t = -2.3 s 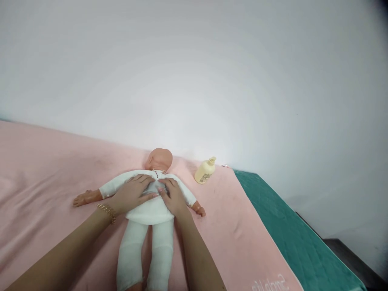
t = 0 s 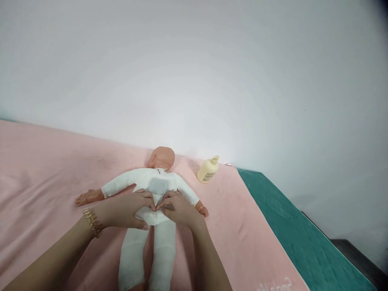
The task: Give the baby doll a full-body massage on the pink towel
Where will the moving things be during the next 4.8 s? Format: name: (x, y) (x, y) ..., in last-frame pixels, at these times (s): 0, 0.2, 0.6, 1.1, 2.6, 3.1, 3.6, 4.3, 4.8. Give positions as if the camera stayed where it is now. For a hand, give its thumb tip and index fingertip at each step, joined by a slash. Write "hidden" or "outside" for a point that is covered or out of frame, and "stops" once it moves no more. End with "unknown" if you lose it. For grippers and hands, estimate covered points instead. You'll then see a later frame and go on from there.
left hand: (147, 225)/(155, 214) (147, 217)/(155, 209) (151, 208)/(154, 203) (155, 193)/(152, 198) (159, 187)/(159, 178) (157, 185)/(158, 176) (155, 221)/(155, 226) (153, 213)/(156, 213) (153, 203)/(156, 203)
right hand: (165, 208)/(151, 213) (169, 202)/(155, 205) (170, 197)/(159, 200) (169, 194)/(162, 197) (159, 187)/(160, 177) (169, 184)/(166, 177) (161, 216)/(156, 225) (162, 205)/(158, 214) (165, 197)/(159, 204)

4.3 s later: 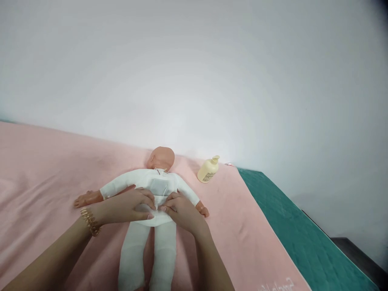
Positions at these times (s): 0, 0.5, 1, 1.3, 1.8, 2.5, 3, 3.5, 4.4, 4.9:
left hand: (153, 215)/(156, 215) (153, 204)/(156, 205) (157, 199)/(157, 202) (157, 193)/(155, 199) (157, 190)/(157, 181) (155, 189)/(155, 178) (155, 190)/(156, 177) (150, 226)/(154, 220) (148, 229)/(155, 217) (150, 221)/(156, 210)
right hand: (163, 206)/(158, 216) (166, 198)/(160, 205) (166, 194)/(161, 199) (166, 192)/(162, 198) (167, 180)/(161, 184) (164, 178)/(159, 181) (162, 180)/(160, 177) (169, 211)/(158, 218) (167, 208)/(154, 215) (167, 199)/(156, 203)

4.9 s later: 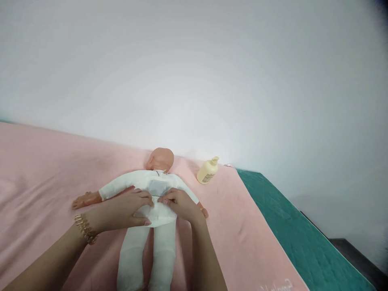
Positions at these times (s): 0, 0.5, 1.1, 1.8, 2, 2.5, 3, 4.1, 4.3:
left hand: (149, 222)/(156, 211) (153, 210)/(157, 203) (157, 190)/(157, 181) (158, 191)/(158, 182) (158, 191)/(158, 181) (158, 192)/(158, 180) (155, 214)/(160, 207) (150, 228)/(155, 219) (154, 212)/(158, 206)
right hand: (166, 200)/(155, 204) (165, 195)/(158, 201) (164, 185)/(161, 179) (161, 184)/(159, 181) (161, 184)/(159, 180) (159, 186)/(159, 179) (168, 198)/(160, 198) (162, 210)/(155, 217) (163, 201)/(156, 207)

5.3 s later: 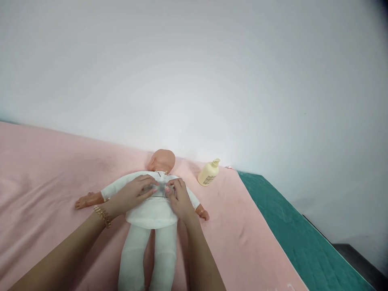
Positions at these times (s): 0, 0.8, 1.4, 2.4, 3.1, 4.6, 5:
left hand: (157, 189)/(158, 188) (160, 192)/(159, 182) (158, 192)/(159, 182) (153, 251)/(158, 233) (149, 235)/(152, 223) (160, 192)/(159, 185) (160, 190)/(159, 185)
right hand: (166, 187)/(164, 187) (159, 191)/(159, 182) (158, 190)/(159, 181) (172, 225)/(154, 231) (163, 212)/(152, 220) (166, 187)/(162, 182) (165, 186)/(161, 183)

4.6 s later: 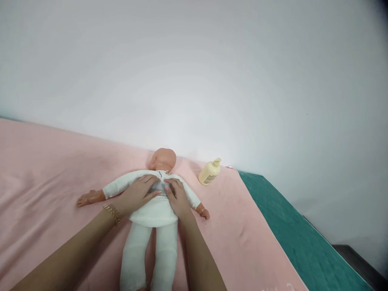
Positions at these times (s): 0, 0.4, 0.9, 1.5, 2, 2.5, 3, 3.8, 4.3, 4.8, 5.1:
left hand: (161, 190)/(160, 183) (161, 189)/(160, 184) (160, 189)/(160, 181) (161, 188)/(161, 179) (157, 216)/(151, 226) (148, 228)/(154, 222) (148, 218)/(157, 211) (153, 212)/(160, 203) (159, 191)/(160, 183) stops
right hand: (167, 186)/(163, 181) (166, 184)/(162, 182) (164, 185)/(161, 180) (165, 186)/(163, 178) (165, 212)/(165, 225) unknown

